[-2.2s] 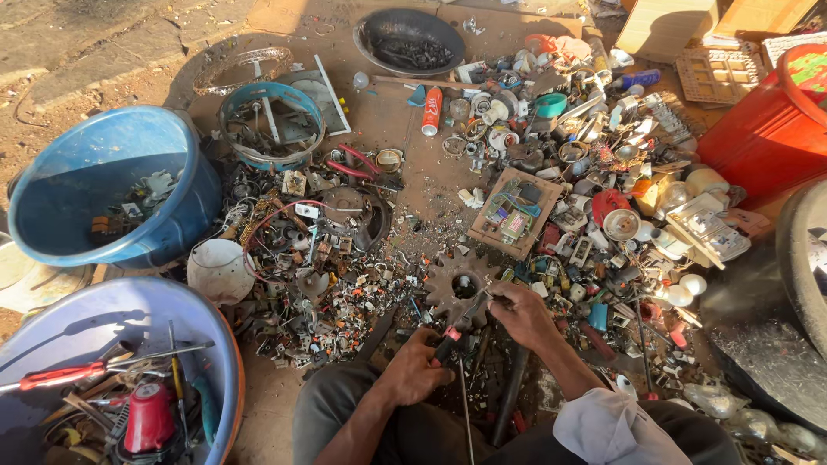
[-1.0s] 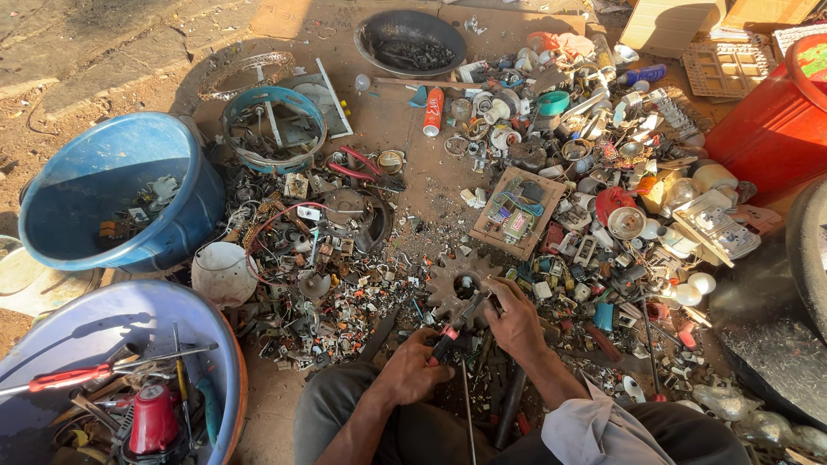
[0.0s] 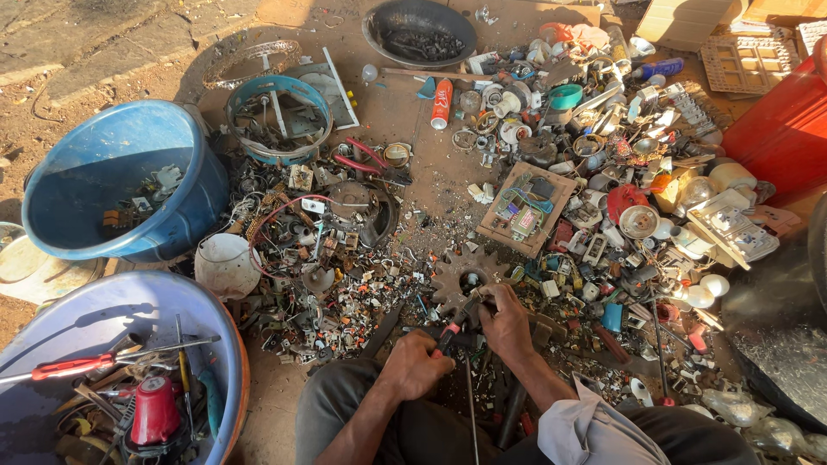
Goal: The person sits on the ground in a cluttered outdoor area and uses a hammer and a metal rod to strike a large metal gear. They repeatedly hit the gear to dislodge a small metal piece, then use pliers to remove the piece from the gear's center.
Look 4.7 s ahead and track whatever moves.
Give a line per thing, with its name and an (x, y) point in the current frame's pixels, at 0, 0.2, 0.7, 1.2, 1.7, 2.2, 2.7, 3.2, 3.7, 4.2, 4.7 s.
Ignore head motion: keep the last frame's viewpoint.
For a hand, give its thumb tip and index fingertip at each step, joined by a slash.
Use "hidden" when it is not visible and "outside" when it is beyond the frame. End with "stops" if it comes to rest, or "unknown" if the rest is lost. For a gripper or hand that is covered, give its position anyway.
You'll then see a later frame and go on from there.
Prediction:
pliers with pink-red handles: (454, 329) (449, 327) (425, 323) (427, 322) (425, 322) (427, 322) (423, 323) (424, 327) (422, 321) (426, 323) (397, 298)
metal-handled hammer: (518, 394) (518, 394) (513, 380) (518, 362) (451, 305) (457, 304) (464, 295) (491, 291) (515, 285) (505, 294) (482, 392)
small metal piece: (482, 296) (473, 296) (473, 339) (469, 340) hidden hidden hidden hidden hidden hidden hidden
left hand: (448, 362)/(427, 369) (449, 361)/(435, 372) (430, 349)/(417, 339) (425, 358)/(415, 339) (426, 356)/(416, 344) (430, 358)/(418, 347) (425, 355)/(415, 348) (424, 356)/(409, 349) (422, 355)/(411, 346) (425, 359)/(419, 351) (410, 326)/(406, 330)
right hand: (479, 307)/(484, 290) (470, 308)/(476, 289) (503, 343)/(519, 328) (517, 341)/(514, 347) (480, 332)/(486, 292) (475, 336)/(477, 294) (478, 318)/(494, 287) (490, 307)/(502, 283) (507, 303)/(523, 283) (500, 317)/(499, 306) (474, 419)/(492, 408)

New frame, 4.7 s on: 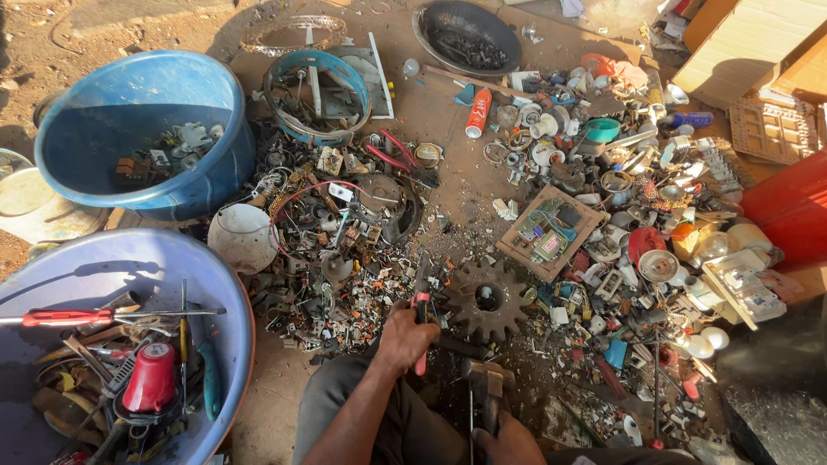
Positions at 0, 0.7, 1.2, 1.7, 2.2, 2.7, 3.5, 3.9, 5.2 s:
pliers with pink-red handles: (421, 302) (433, 308) (466, 342) (467, 340) (449, 330) (452, 336) (453, 334) stops
metal-handled hammer: (488, 407) (493, 411) (493, 411) (493, 411) (493, 411) (497, 413) (578, 344) (567, 341) (549, 346)
small metal piece: hidden (482, 316) (502, 318) (503, 311) (490, 335) (497, 359) (495, 364) (493, 359) (491, 320)
left hand: (432, 333)/(425, 336) (439, 335)/(426, 341) (453, 382)/(444, 380) (452, 374)/(446, 371) (431, 354)/(440, 327) (435, 357)/(425, 329) (438, 355)/(427, 331) (448, 353)/(427, 330) (438, 360)/(433, 347)
right hand: (476, 433)/(493, 424) (497, 323)/(490, 316) (515, 317)/(513, 317) (514, 316)/(510, 314) (498, 319)/(493, 325) (502, 359)/(512, 358) (563, 360)/(584, 326) (559, 367)/(583, 336) (554, 371)/(551, 344)

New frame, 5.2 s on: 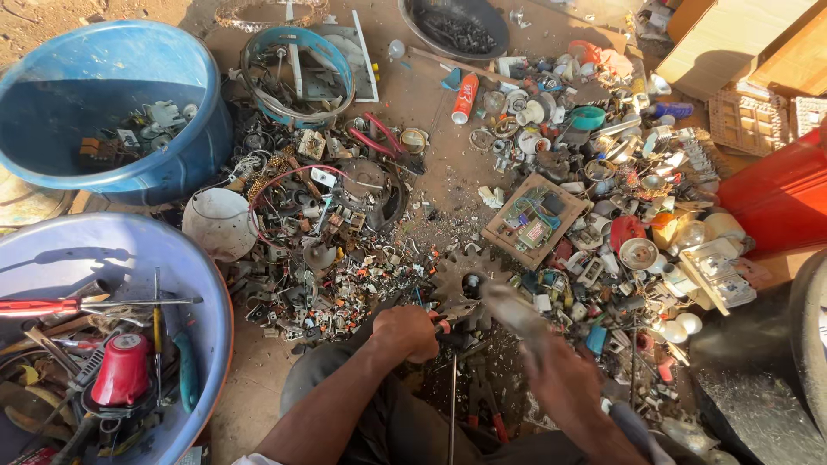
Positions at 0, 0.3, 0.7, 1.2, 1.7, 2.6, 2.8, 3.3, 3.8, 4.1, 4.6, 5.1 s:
pliers with pink-red handles: (442, 320) (444, 319) (443, 328) (451, 318) (447, 319) (449, 335) (449, 377) (437, 460) outside (440, 463) outside (438, 464)
metal-handled hammer: (530, 331) (582, 322) (517, 323) (528, 315) (573, 338) (512, 386) (489, 392) stops
small metal piece: (474, 306) (477, 306) (476, 315) (476, 328) (475, 340) (505, 301) (507, 336) (492, 409) (490, 415) (494, 412) (507, 412) (506, 400)
left hand: (421, 345)/(416, 332) (427, 340)/(420, 324) (428, 337)/(427, 325) (426, 333)/(432, 326) (421, 335)/(419, 336) (435, 364)/(423, 342) (439, 417)/(418, 390) outside outside outside outside/(411, 461) outside/(412, 456)
right hand: (534, 356)/(532, 329) (561, 346)/(575, 320) (522, 345)/(528, 321) (534, 346)/(541, 318) (551, 338)/(558, 323) (500, 377)/(500, 384) (487, 382)/(493, 381) (508, 409)/(495, 386) (506, 417)/(495, 392) (507, 413)/(495, 390) (516, 413)/(507, 393) (515, 401)/(505, 387)

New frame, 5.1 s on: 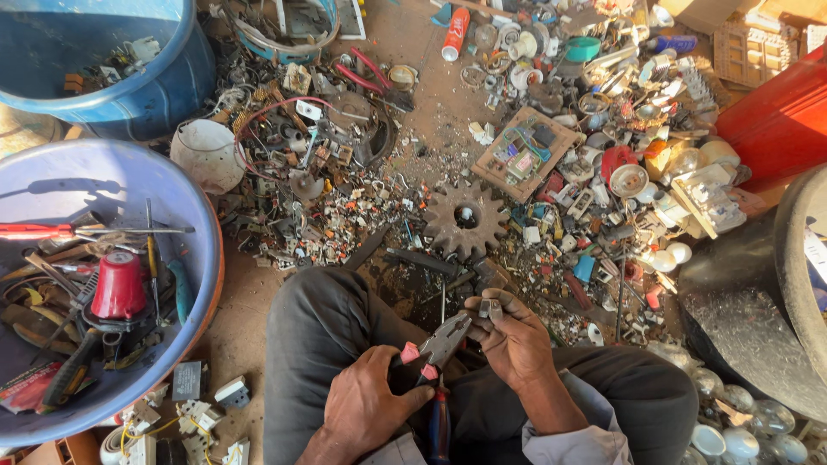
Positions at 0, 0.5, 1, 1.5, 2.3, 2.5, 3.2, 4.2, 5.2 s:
pliers with pink-red handles: (423, 359) (371, 222) (379, 219) (379, 219) (377, 216) (379, 217) (376, 219) (400, 230) (417, 242)
small metal piece: (490, 309) (413, 169) (390, 120) (389, 122) (357, 135) (360, 135) (423, 206) (467, 308) (468, 320)
left hand: (430, 392)/(399, 354) (383, 219)/(384, 230) (388, 218)/(391, 230) (389, 217)/(393, 230) (387, 215)/(394, 231) (388, 215)/(394, 230) (386, 216)/(384, 229) (413, 238)/(408, 249) (430, 255)/(412, 263)
right hand: (498, 310)/(489, 296) (413, 157)/(413, 150) (388, 119)/(394, 111) (390, 119)/(394, 113) (356, 135)/(357, 126) (363, 131)/(359, 124) (430, 205)/(429, 190) (469, 314)/(469, 293) (462, 322)/(470, 301)

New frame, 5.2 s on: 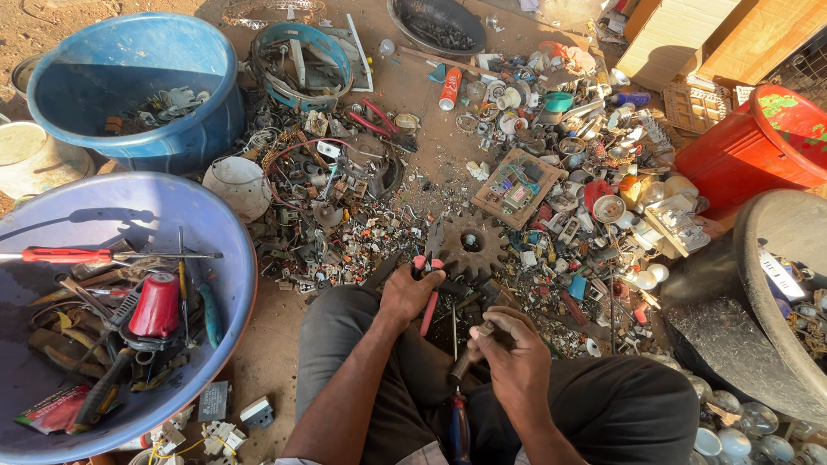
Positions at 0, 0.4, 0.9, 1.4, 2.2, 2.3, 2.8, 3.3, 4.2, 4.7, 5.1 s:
pliers with pink-red handles: (428, 264) (430, 264) (431, 264) (434, 268) (435, 270) (435, 269) (435, 269) (435, 270) (439, 270) (458, 282) (456, 281)
small metal piece: (485, 331) (479, 332) (473, 327) (474, 327) (470, 328) (469, 326) (465, 324) (464, 324) (485, 298) (498, 258) (497, 255)
left hand: (442, 275)/(422, 284) (443, 276)/(420, 283) (444, 276)/(421, 284) (443, 280)/(420, 284) (443, 282)/(420, 285) (443, 283)/(420, 286) (443, 281)/(423, 284) (443, 282)/(423, 282) (454, 291)/(432, 278) (457, 305)/(439, 296) (458, 305)/(441, 288)
right hand: (479, 332)/(485, 313) (473, 336)/(474, 323) (467, 338)/(468, 322) (474, 336)/(470, 320) (475, 337)/(468, 319) (474, 336)/(466, 318) (472, 336)/(463, 320) (470, 334)/(464, 322) (489, 307)/(483, 289) (508, 267)/(509, 252) (498, 268)/(501, 251)

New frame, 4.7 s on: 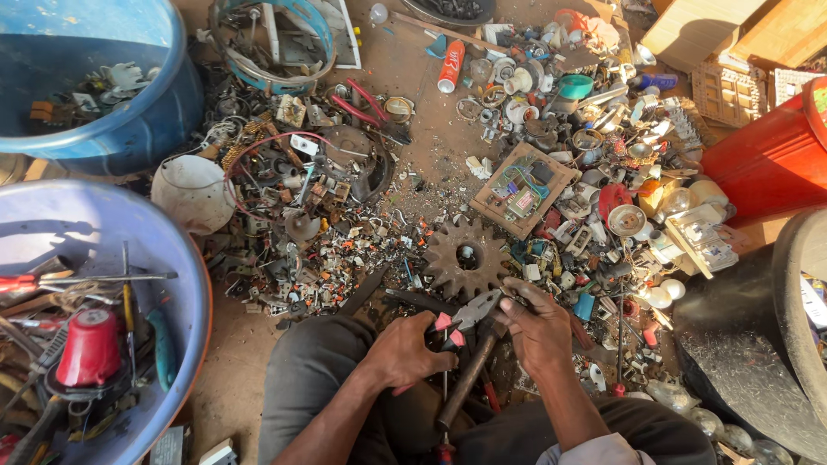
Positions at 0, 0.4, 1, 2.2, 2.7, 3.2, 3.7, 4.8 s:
pliers with pink-red handles: (451, 329) (449, 325) (447, 326) (375, 280) (370, 283) (372, 288) (394, 286) (406, 297)
small metal piece: (499, 297) (497, 293) (494, 294) (491, 312) (441, 359) (385, 383) (306, 391) (267, 389)
left hand: (449, 361)/(429, 342) (450, 357)/(431, 332) (449, 359)/(434, 330) (397, 283)/(389, 288) (394, 288)/(388, 296) (392, 293)/(390, 299) (415, 317)/(417, 295) (428, 316)/(421, 329)
right hand: (509, 302)/(512, 285) (498, 305)/(502, 286) (495, 305)/(497, 294) (512, 304)/(481, 308) (463, 341)/(435, 374) (405, 358)/(369, 390) (310, 407)/(310, 369) (272, 400)/(267, 379)

